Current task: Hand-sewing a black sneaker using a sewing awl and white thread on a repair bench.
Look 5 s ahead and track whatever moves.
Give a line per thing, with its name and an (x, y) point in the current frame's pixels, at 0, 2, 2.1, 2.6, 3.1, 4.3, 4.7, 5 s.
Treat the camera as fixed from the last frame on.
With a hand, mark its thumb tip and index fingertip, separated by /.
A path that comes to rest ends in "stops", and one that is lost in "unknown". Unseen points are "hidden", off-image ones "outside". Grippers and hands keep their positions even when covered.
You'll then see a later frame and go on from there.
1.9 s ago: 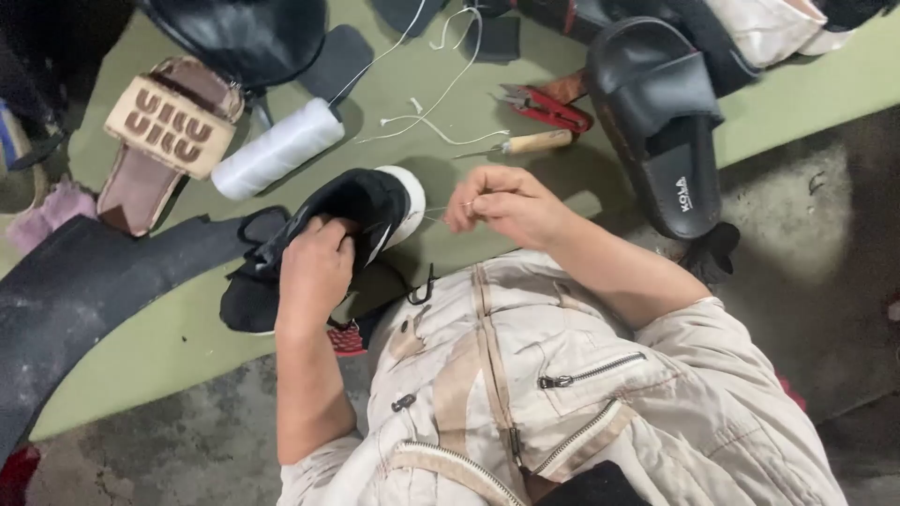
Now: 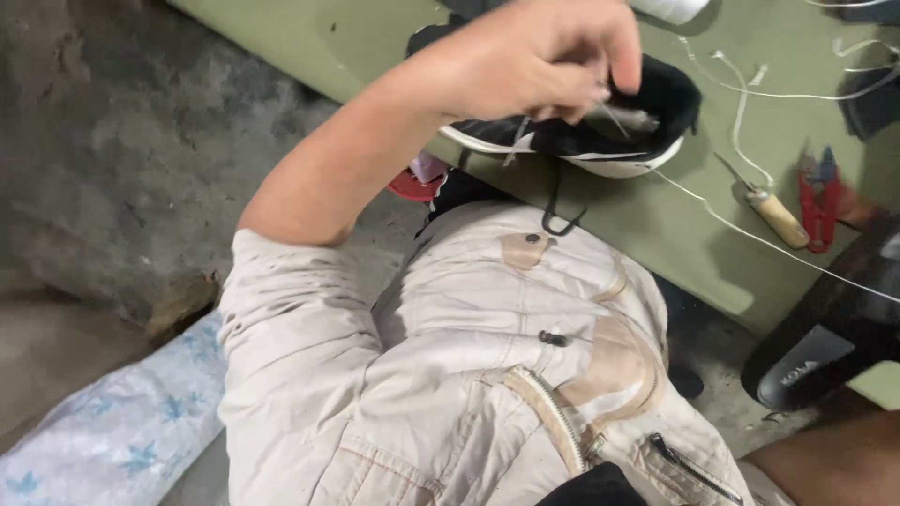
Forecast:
black sneaker with white sole: (570, 119) (570, 119) (570, 119) (570, 119) (570, 119) (582, 77) (573, 56) (568, 55)
white sewing thread: (759, 239) outside outside outside outside (688, 131) (695, 73) (696, 54)
red thread snips: (818, 200) (818, 200) (818, 200) hidden hidden (834, 163) outside (669, 168)

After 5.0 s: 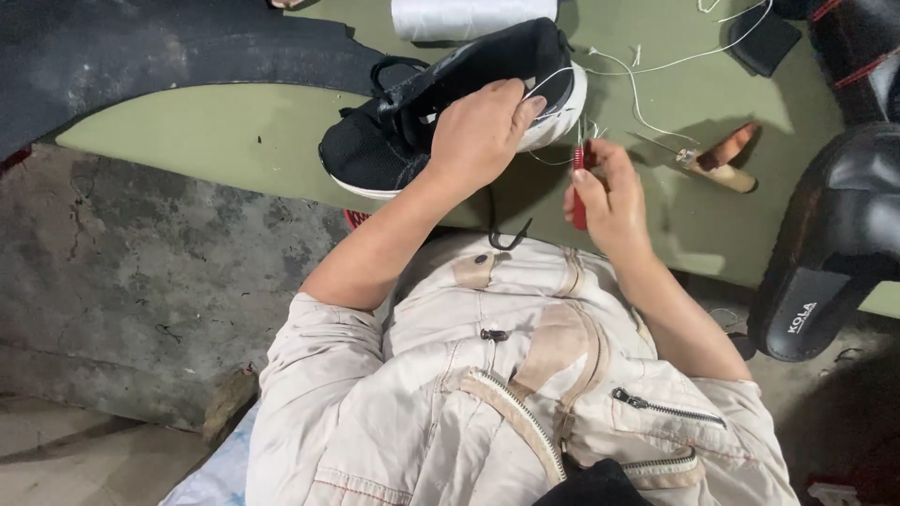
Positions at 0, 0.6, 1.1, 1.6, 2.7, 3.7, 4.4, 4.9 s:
black sneaker with white sole: (447, 112) (446, 110) (446, 110) (448, 109) (446, 111) (446, 110) (432, 174) (432, 174)
white sewing thread: (554, 77) (552, 74) (551, 77) (553, 73) (553, 76) (553, 77) (563, 117) (706, 126)
red thread snips: (579, 174) (574, 147) (576, 149) (577, 148) (579, 145) (578, 148) (771, 134) (771, 134)
left hand: (538, 100)/(508, 119) (537, 99)/(506, 121) (538, 99)/(506, 120) (538, 98)/(505, 120) (538, 99)/(505, 120) (538, 101)/(506, 119) (555, 126)/(539, 154) (792, 94)/(710, 125)
right hand: (583, 170)/(583, 153) (569, 161)/(576, 135) (571, 162)/(576, 138) (581, 164)/(579, 141) (578, 159)/(579, 141) (574, 162)/(581, 140) (655, 164)/(675, 127) (621, 165)/(612, 143)

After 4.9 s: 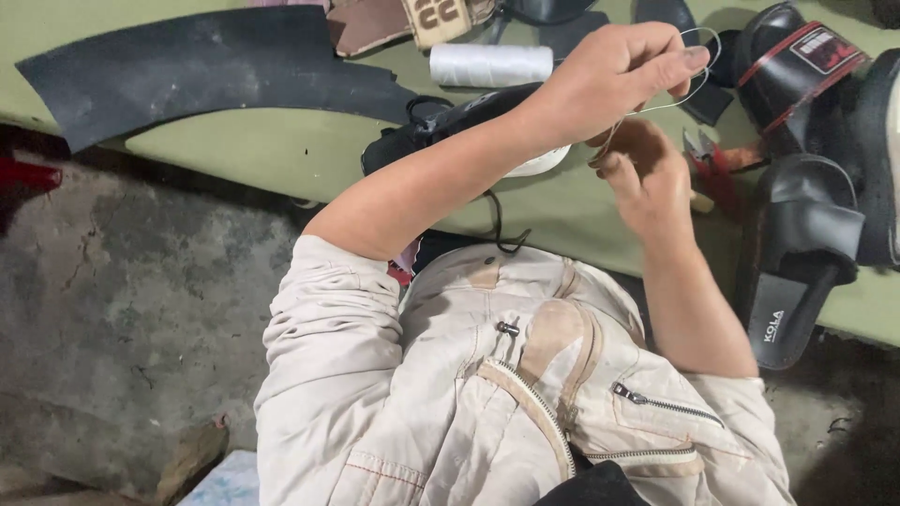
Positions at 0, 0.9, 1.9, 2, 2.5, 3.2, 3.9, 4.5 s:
black sneaker with white sole: (464, 129) (464, 129) (464, 129) (464, 129) (491, 124) (484, 127) (503, 125) (512, 132)
white sewing thread: (661, 107) (753, 46) (801, 6) (802, 12) (599, 184) (586, 156) (588, 165) (613, 178)
left hand: (702, 55)/(662, 96) (734, 59)/(735, 66) (773, 19)/(759, 31) (777, 26)/(760, 29) (570, 154)/(576, 147) (513, 175)/(516, 174) (520, 175)/(525, 168) (600, 183)/(601, 178)
right hand: (606, 149)/(598, 143) (803, 10)/(802, 42) outside outside (711, 209)/(714, 210) (610, 177)/(617, 181) (602, 188)/(606, 190) (618, 234)/(619, 232)

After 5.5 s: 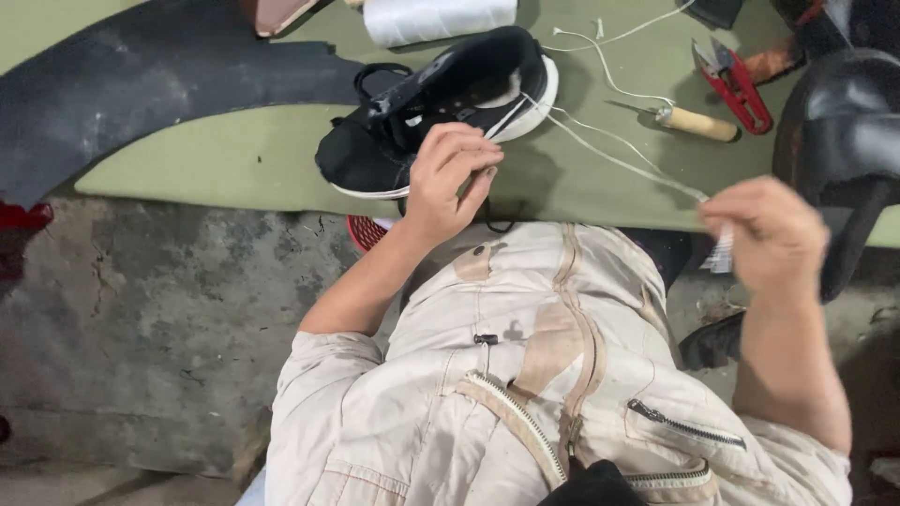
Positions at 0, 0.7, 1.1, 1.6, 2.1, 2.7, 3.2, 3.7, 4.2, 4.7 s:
black sneaker with white sole: (436, 112) (369, 143) (369, 143) (369, 143) (369, 143) (427, 113) (421, 110) (406, 110) (410, 116) (408, 121)
white sewing thread: (619, 157) outside outside outside outside (481, 76) (429, 93) (419, 79) stops
wooden-handled sewing awl: (689, 121) (689, 121) (689, 121) (689, 121) (689, 121) (689, 121) (689, 121) (651, 146) (591, 139) (593, 144)
left hand: (492, 161)/(498, 156) (608, 36)/(637, 22) outside outside outside (528, 100)/(514, 95) (522, 99)/(497, 104) (513, 89)/(475, 96) (513, 100)/(487, 98) (511, 97)/(494, 93)
right hand: (695, 212)/(700, 215) outside outside outside outside/(602, 36) (450, 68)/(441, 61) (665, 96)/(678, 63) (660, 159)/(658, 129) (596, 135)/(577, 122) (597, 140)/(582, 124)

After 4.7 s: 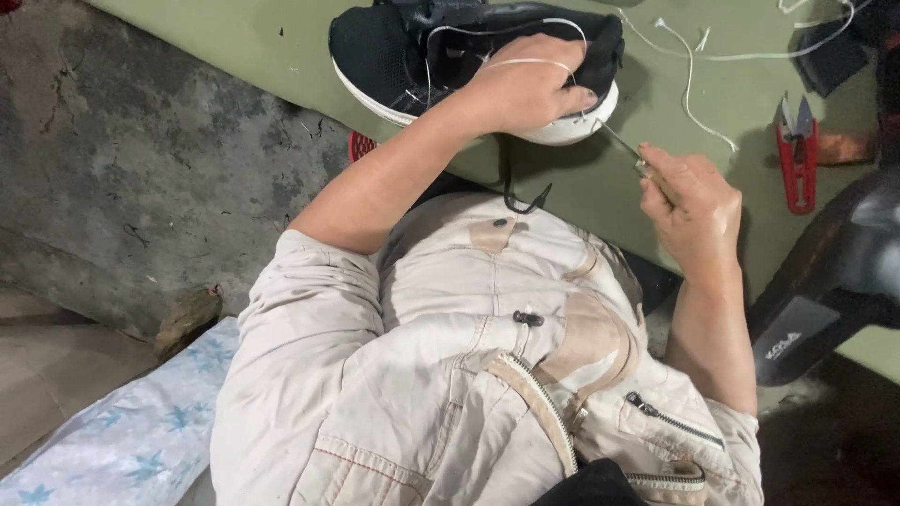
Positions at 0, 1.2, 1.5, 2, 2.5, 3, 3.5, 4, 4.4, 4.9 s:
white sewing thread: (506, 31) (512, 45) (512, 45) (513, 46) (515, 53) (512, 56) (516, 48) (522, 64) (519, 60) (515, 51)
wooden-handled sewing awl: (650, 174) (649, 177) (647, 174) (659, 167) (621, 188) (633, 166) (621, 174) (616, 188) stops
left hand: (590, 91)/(573, 78) (590, 110)/(575, 92) (590, 112)/(576, 94) (590, 111)/(584, 95) (596, 111)/(570, 109) (591, 116)/(577, 106) (587, 113)/(550, 106) (578, 122)/(564, 104) (578, 117)/(552, 105) (581, 116)/(561, 96)
right hand: (652, 170)/(646, 148) (653, 176)/(645, 158) (652, 177)/(644, 156) (662, 170)/(639, 152) (625, 177)/(606, 165) (650, 179)/(616, 146) (621, 185)/(615, 161) (616, 199)/(612, 173) (614, 196)/(616, 173) (618, 201)/(627, 174)

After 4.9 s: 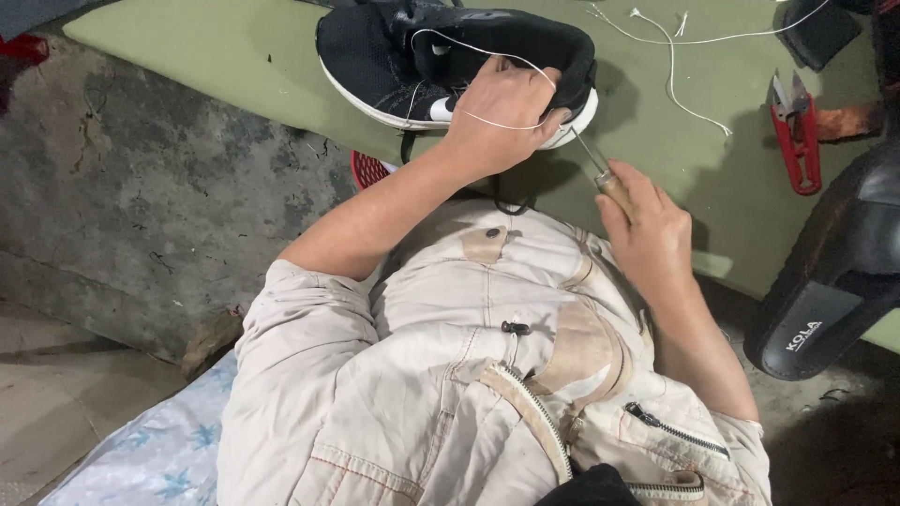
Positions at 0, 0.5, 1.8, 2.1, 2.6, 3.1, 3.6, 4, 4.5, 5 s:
white sewing thread: (492, 53) (496, 53) (501, 61) (501, 59) (506, 59) (504, 56) (503, 56) (498, 54) (459, 86) (414, 185)
wooden-handled sewing awl: (609, 184) (638, 192) (617, 184) (612, 173) (608, 175) (609, 161) (600, 162) (589, 154) (571, 156) (576, 157)
left hand: (564, 111)/(542, 93) (565, 113)/(542, 96) (567, 118)/(550, 108) (570, 116)/(545, 109) (570, 117)/(551, 108) (567, 117)/(540, 109) (568, 115)/(547, 109) (566, 117)/(538, 113) (541, 153)/(521, 100) (366, 215)/(389, 200)
right hand: (609, 193)/(615, 166) (645, 202)/(643, 182) (616, 197)/(611, 175) (609, 184)/(622, 160) (616, 183)/(605, 174) (608, 172)/(600, 158) (596, 169)/(602, 143) (588, 168)/(598, 136) (581, 178)/(585, 137) (559, 171)/(596, 157)

